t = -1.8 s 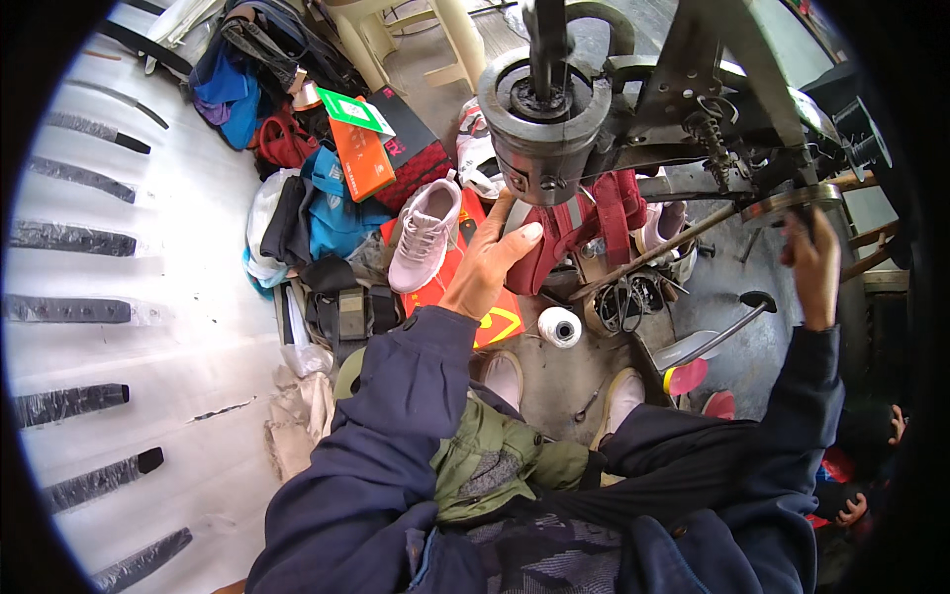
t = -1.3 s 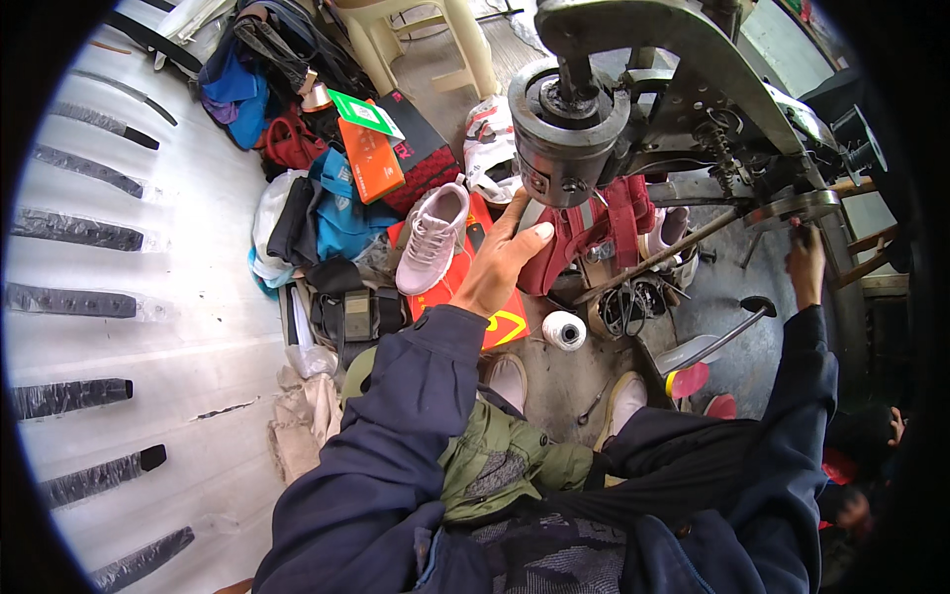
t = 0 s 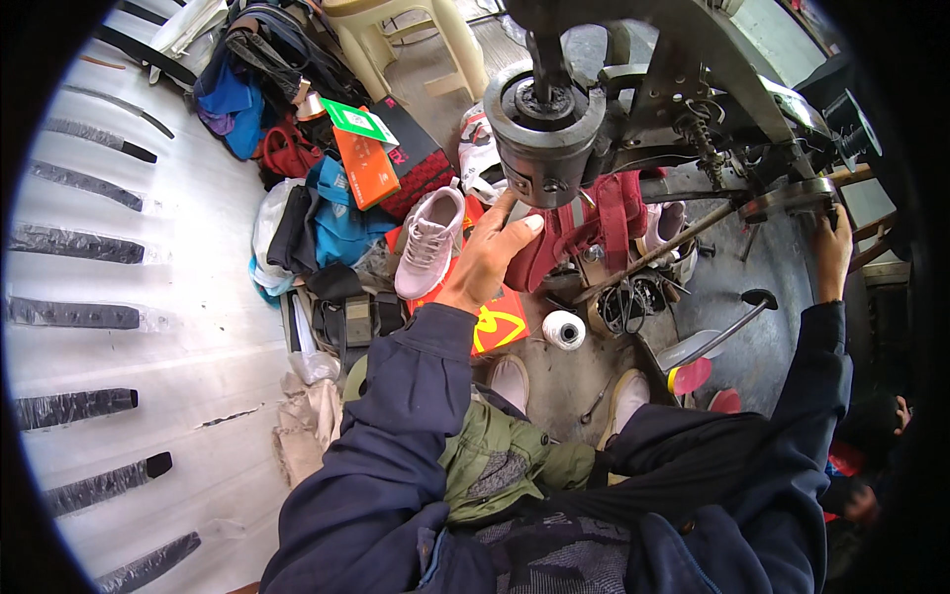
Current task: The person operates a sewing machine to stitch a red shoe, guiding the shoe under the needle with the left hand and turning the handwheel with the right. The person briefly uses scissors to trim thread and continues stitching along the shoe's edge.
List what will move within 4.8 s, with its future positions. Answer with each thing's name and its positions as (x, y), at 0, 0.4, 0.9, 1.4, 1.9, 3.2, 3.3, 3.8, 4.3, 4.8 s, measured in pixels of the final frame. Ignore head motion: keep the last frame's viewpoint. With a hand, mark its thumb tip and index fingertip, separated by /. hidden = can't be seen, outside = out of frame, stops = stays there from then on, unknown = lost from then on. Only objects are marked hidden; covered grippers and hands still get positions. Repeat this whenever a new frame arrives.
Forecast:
left hand: (535, 222)/(538, 180) (537, 224)/(507, 150) (532, 216)/(535, 187) (531, 216)/(538, 188) (537, 222)/(539, 189) (531, 209)/(541, 190) (529, 209)/(540, 192) (522, 203)/(536, 192) (523, 200)/(539, 184) (525, 191)/(540, 177)
right hand: (823, 203)/(823, 199) (741, 237)/(743, 239) (799, 210)/(796, 209) (747, 234)/(746, 235) (770, 231)/(768, 229) (744, 239)/(744, 241) (771, 220)/(770, 230) (742, 236)/(740, 242) (767, 228)/(767, 227) (802, 211)/(801, 213)

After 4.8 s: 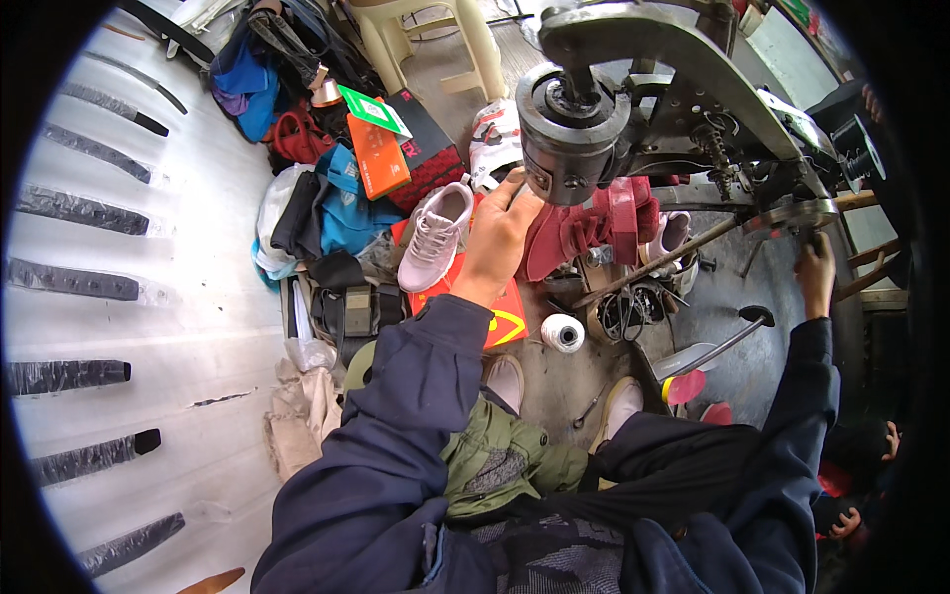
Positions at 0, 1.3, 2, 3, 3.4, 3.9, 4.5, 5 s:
left hand: (539, 190)/(554, 178) (537, 179)/(556, 170) (534, 189)/(536, 166) (547, 233)/(529, 181) (581, 232)/(562, 175) (571, 227)/(549, 188) (575, 229)/(557, 177) (590, 224)/(544, 141)
right hand: (805, 231)/(803, 233) (748, 254)/(746, 250) (750, 254)/(751, 246) (815, 229)/(815, 232) (740, 250)/(744, 257) (823, 228)/(818, 223) (817, 222)/(811, 226) (747, 248)/(748, 253)

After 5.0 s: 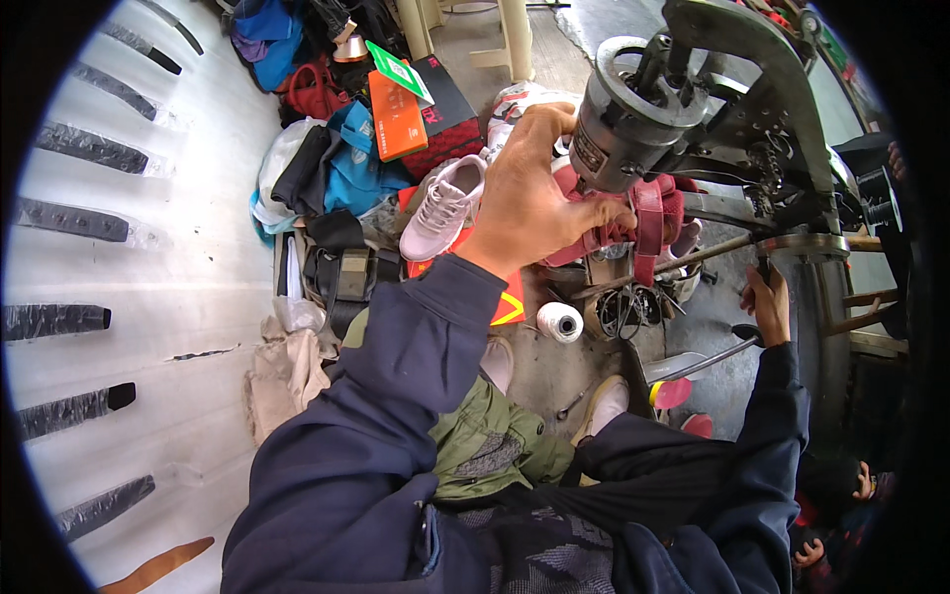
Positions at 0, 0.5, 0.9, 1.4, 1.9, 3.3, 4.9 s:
left hand: (619, 215)/(587, 125) (599, 228)/(578, 156) (606, 230)/(576, 163) (615, 233)/(574, 113) (601, 225)/(564, 145) (604, 236)/(563, 164) (596, 244)/(556, 165)
right hand: (754, 267)/(753, 272) (835, 260)/(830, 260) (761, 266)/(758, 271) (767, 270)/(767, 272) (770, 260)/(770, 270) (837, 254)/(833, 262) (802, 258)/(799, 266)

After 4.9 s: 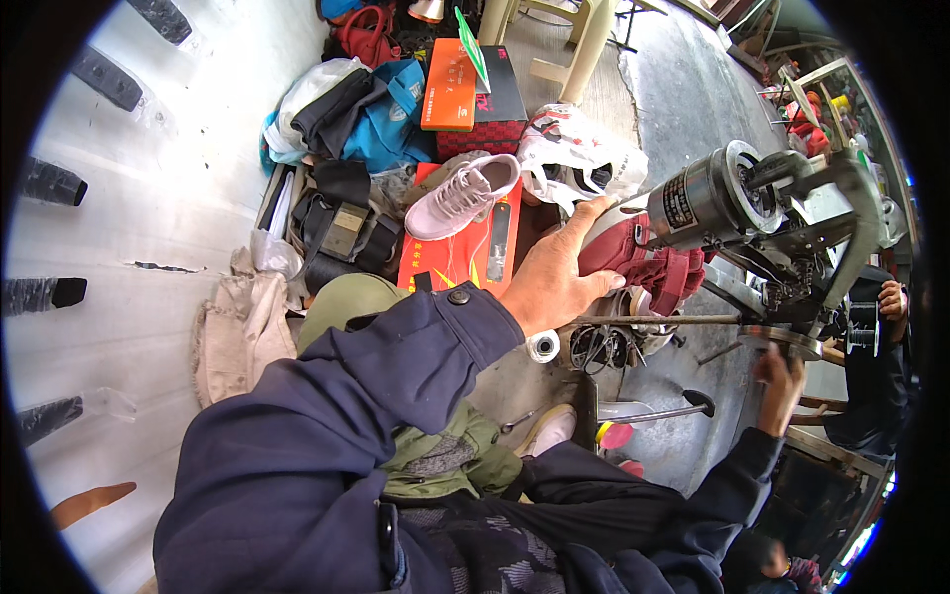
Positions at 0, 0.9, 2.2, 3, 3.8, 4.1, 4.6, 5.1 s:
left hand: (617, 282)/(607, 196) (617, 292)/(608, 204) (620, 233)/(626, 208) (614, 236)/(617, 207) (621, 215)/(628, 214) (664, 276)/(647, 215) (634, 298)/(620, 207) (635, 297)/(622, 214)
right hand: (776, 350)/(770, 356) (781, 360)/(779, 357) (774, 364)/(774, 357) (725, 348)/(721, 355) (722, 343)/(720, 354) (722, 343)/(720, 354) (765, 350)/(763, 351) (746, 352)/(745, 353)

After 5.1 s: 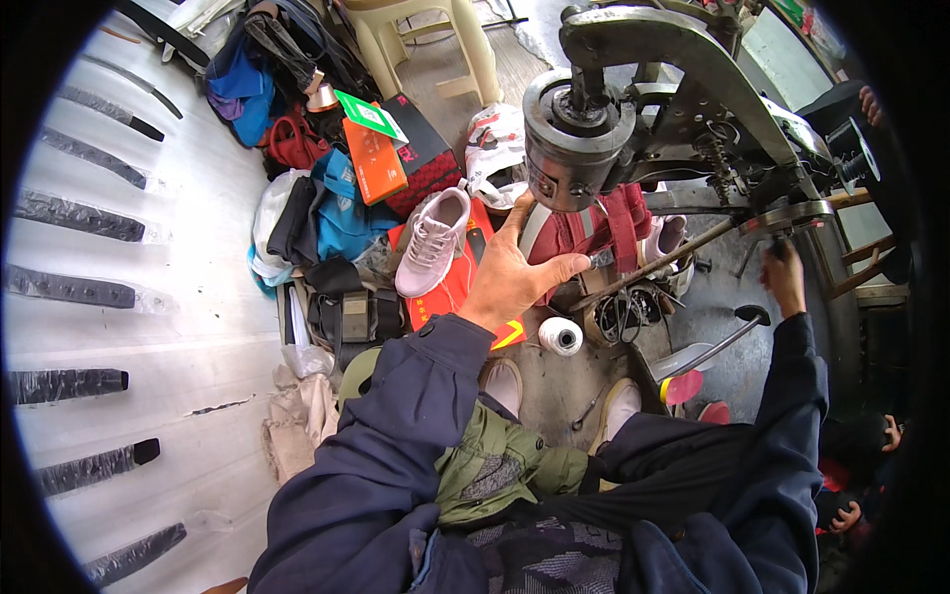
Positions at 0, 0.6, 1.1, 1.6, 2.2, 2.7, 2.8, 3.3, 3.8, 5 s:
left hand: (591, 267)/(551, 193) (576, 241)/(559, 194) (561, 233)/(556, 203) (566, 232)/(561, 197) (569, 231)/(560, 192) (565, 229)/(561, 196) (566, 229)/(563, 194) (567, 234)/(534, 146) (570, 225)/(558, 189) (562, 229)/(544, 170)
right hand: (768, 245)/(767, 246) (810, 231)/(809, 225) (790, 234)/(787, 235) (755, 250)/(753, 253) (809, 232)/(808, 225) (810, 224)/(807, 223) (820, 224)/(818, 220) (735, 253)/(739, 260) (733, 248)/(737, 254) (810, 234)/(808, 230)

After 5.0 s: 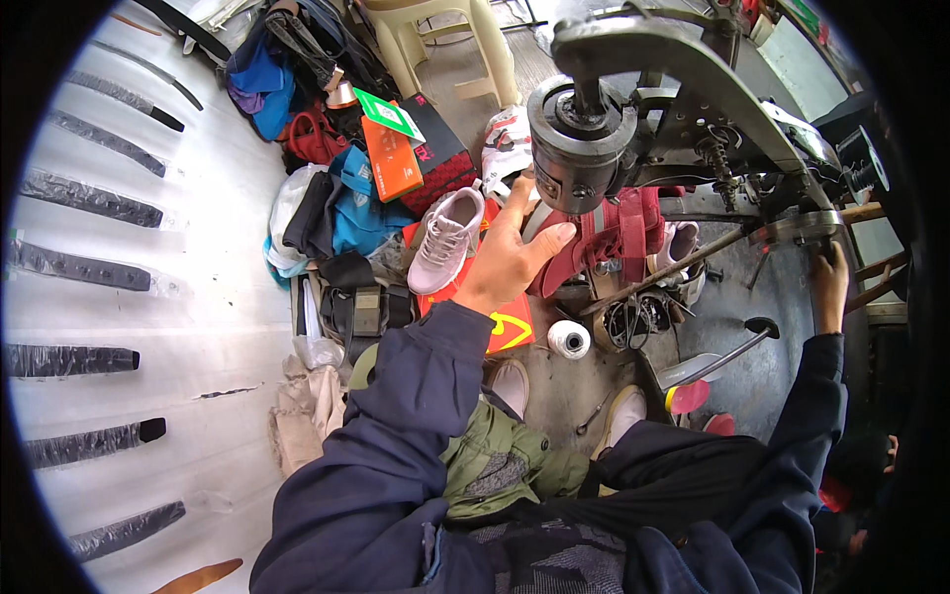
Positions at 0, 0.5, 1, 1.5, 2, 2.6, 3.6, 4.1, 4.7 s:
left hand: (571, 232)/(556, 172) (565, 238)/(544, 178) (566, 231)/(562, 199) (566, 228)/(564, 198) (564, 223)/(564, 197) (561, 226)/(564, 195) (557, 229)/(560, 194) (557, 225)/(565, 185) (553, 217)/(558, 193)
right hand: (821, 246)/(819, 242) (747, 262)/(751, 269) (831, 238)/(828, 241) (762, 253)/(763, 260) (773, 258)/(772, 261) (788, 256)/(786, 253) (783, 245)/(781, 249) (803, 249)/(802, 247) (830, 238)/(828, 233)

